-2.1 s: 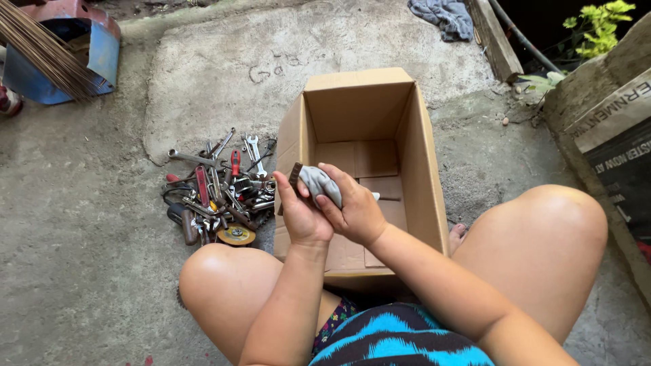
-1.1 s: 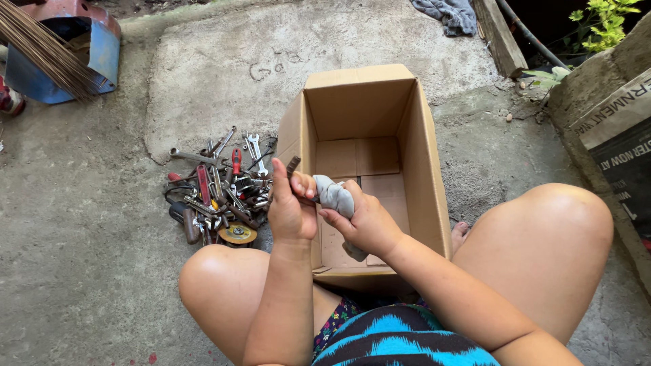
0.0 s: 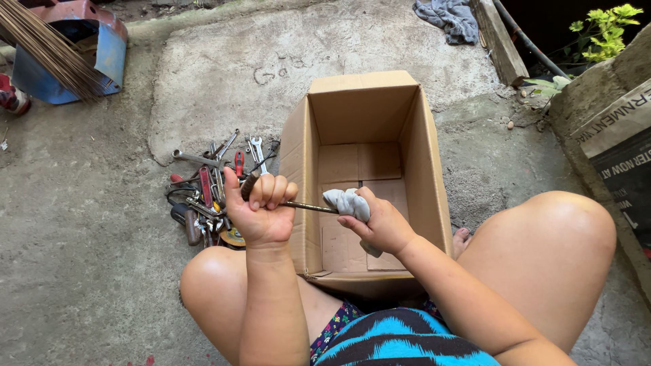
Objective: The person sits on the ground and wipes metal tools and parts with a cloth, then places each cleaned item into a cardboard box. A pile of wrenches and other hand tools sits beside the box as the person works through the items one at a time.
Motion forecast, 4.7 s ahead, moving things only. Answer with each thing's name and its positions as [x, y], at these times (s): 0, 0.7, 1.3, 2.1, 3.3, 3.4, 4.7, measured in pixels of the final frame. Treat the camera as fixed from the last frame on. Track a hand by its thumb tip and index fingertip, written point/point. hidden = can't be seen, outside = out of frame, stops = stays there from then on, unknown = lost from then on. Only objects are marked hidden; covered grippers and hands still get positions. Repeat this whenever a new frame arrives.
metal T-handle wrench: [295, 205] [275, 202] [309, 215] [309, 209] [302, 220] [311, 225] [299, 213]
light grey wiping cloth: [349, 205] [393, 175] [349, 210] [342, 221] [344, 228] [349, 229] [350, 215]
left hand: [221, 170]/[251, 208] [194, 194]/[230, 222] [251, 189]/[273, 225] [281, 189]/[296, 225] [261, 199]/[281, 236] [251, 199]/[273, 236] [225, 188]/[258, 221]
right hand: [341, 220]/[353, 200] [404, 162]/[394, 155] [342, 221]/[351, 209] [330, 233]/[343, 198] [336, 239]/[343, 211] [340, 237]/[348, 210] [339, 225]/[348, 202]

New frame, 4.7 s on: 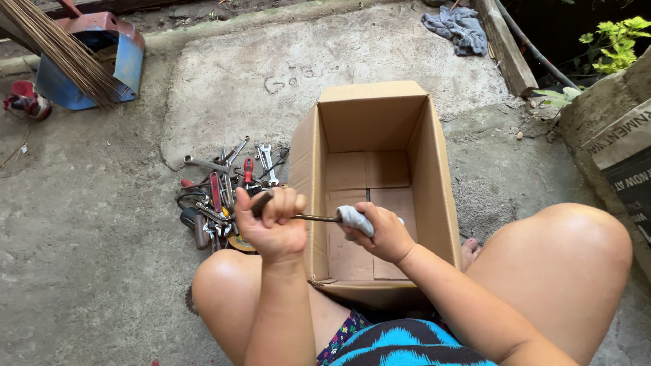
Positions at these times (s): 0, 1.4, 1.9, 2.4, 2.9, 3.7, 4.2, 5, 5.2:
metal T-handle wrench: [307, 217] [391, 187] [396, 189] [397, 192] [395, 209] [399, 196] [383, 182] [389, 190] [389, 189]
light grey wiping cloth: [356, 220] [390, 147] [418, 143] [453, 148] [402, 168] [475, 150] [424, 161] [451, 206] [473, 171]
left hand: [236, 191]/[267, 224] [388, 201]/[393, 200] [391, 204]/[395, 199] [392, 204]/[399, 205] [396, 205]/[397, 201] [398, 207]/[397, 209] [379, 191]/[376, 183] [386, 196]/[384, 186] [385, 196]/[384, 188]
right hand: [345, 230]/[354, 207] [387, 155]/[395, 126] [477, 119]/[437, 125] [509, 108]/[473, 109] [428, 142]/[412, 146] [524, 106]/[484, 104] [442, 152]/[424, 139] [472, 157]/[445, 154] [518, 137]/[496, 126]

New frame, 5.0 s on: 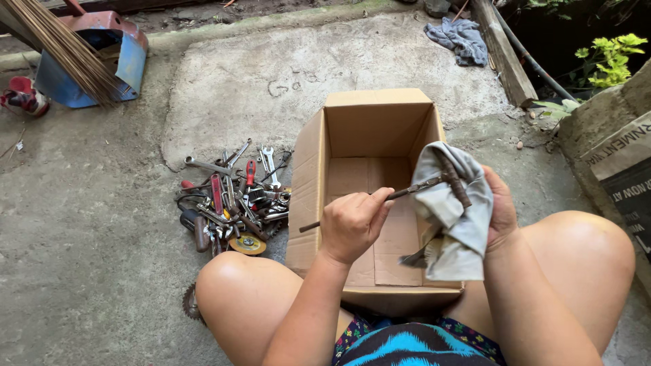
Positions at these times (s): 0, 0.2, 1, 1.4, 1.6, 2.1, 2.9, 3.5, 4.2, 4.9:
metal T-handle wrench: [395, 194] [395, 193] [392, 197] [390, 195] [395, 195] [368, 205] [373, 180] [376, 192] [380, 199] [395, 164]
light grey wiping cloth: [454, 211] [476, 178] [450, 200] [429, 173] [435, 165] [425, 253] [437, 180] [461, 160] [422, 179] [405, 175]
left hand: [391, 200]/[390, 190] [391, 200]/[389, 192] [394, 201]/[392, 195] [387, 202]/[386, 194] [391, 204]/[392, 193] [367, 210]/[352, 207] [367, 193]/[365, 196] [378, 198]/[369, 200] [385, 202]/[371, 202] [381, 194]/[390, 203]
right hand: [476, 164]/[449, 160] [522, 145]/[500, 133] [447, 176]/[455, 162] [425, 183]/[436, 144] [427, 169]/[440, 142] [420, 208]/[412, 211] [443, 168]/[444, 158] [384, 154]/[392, 143] [459, 132]/[438, 161] [432, 165]/[395, 154]

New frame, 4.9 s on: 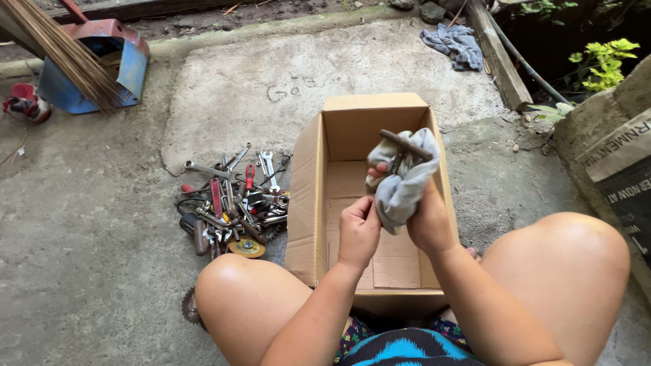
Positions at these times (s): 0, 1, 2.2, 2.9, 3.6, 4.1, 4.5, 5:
metal T-handle wrench: [396, 169] [451, 173] [267, 174] [406, 180] [466, 185] [415, 157] [339, 182] [302, 182]
light grey wiping cloth: [405, 179] [458, 170] [394, 241] [399, 187] [462, 189] [388, 219] [380, 247] [448, 180]
left hand: [382, 198]/[390, 207] [364, 194]/[383, 180] [272, 178]/[298, 188] [388, 211]/[397, 211] [387, 201]/[408, 204] [353, 195]/[384, 186] [347, 192]/[375, 203] [298, 183]/[327, 191]
right hand: [431, 169]/[395, 158] [502, 143]/[467, 151] [387, 221]/[377, 222] [415, 168]/[398, 166] [509, 163]/[470, 154] [398, 211]/[383, 209] [370, 234]/[365, 244] [494, 144]/[458, 156]

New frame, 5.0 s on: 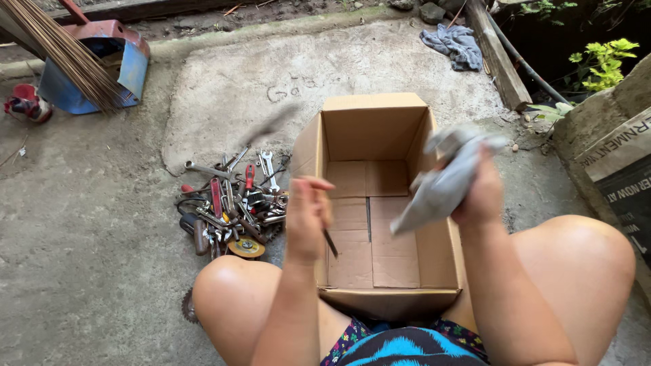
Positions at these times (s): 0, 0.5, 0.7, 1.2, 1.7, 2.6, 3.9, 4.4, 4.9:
metal T-handle wrench: [300, 181] [404, 204] [408, 207] [397, 194] [384, 179] [394, 192] [396, 199] [365, 174] [381, 212]
light grey wiping cloth: [446, 178] [434, 147] [455, 160] [451, 144] [374, 211] [424, 151] [432, 207] [452, 197] [426, 202]
left hand: [296, 181]/[325, 190] [402, 213]/[402, 226] [402, 217]/[402, 226] [394, 206]/[393, 212] [376, 193]/[376, 199] [391, 202]/[393, 211] [397, 207]/[395, 210] [367, 187]/[378, 199] [380, 220]/[376, 220]
right hand: [490, 141]/[455, 154] [464, 136]/[441, 152] [511, 119]/[466, 130] [454, 133]/[447, 128] [390, 230]/[387, 220] [448, 162]/[428, 162] [499, 156]/[460, 181] [518, 146]/[478, 160] [430, 179]/[413, 201]

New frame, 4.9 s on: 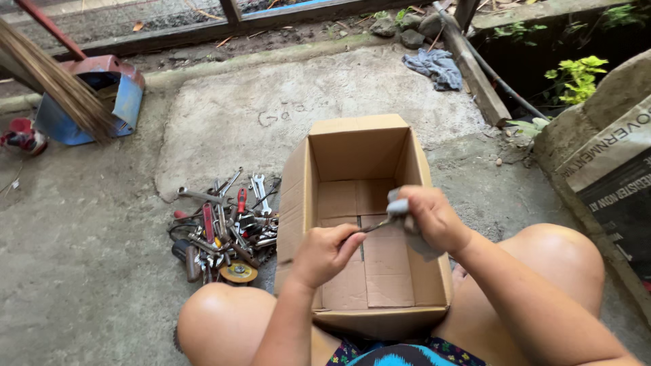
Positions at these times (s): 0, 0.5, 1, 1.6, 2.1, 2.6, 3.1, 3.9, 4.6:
metal T-handle wrench: [366, 229] [366, 224] [376, 209] [390, 193] [396, 153] [333, 199] [286, 177] [330, 201] [328, 205]
light grey wiping cloth: [409, 219] [414, 228] [411, 201] [388, 212] [378, 209] [370, 257] [454, 261] [509, 195] [490, 178]
left hand: [365, 236]/[362, 237] [366, 229]/[355, 231] [370, 216]/[376, 215] [376, 230]/[379, 214] [375, 227]/[373, 198] [341, 200]/[361, 200] [285, 171]/[307, 177] [335, 200]/[332, 199] [329, 213]/[330, 213]
right hand: [411, 196]/[398, 217] [421, 185]/[402, 209] [451, 161]/[425, 162] [399, 168]/[388, 176] [396, 167]/[379, 172] [351, 222]/[345, 233] [438, 226]/[428, 228] [520, 155]/[493, 169] [494, 138]/[472, 151]

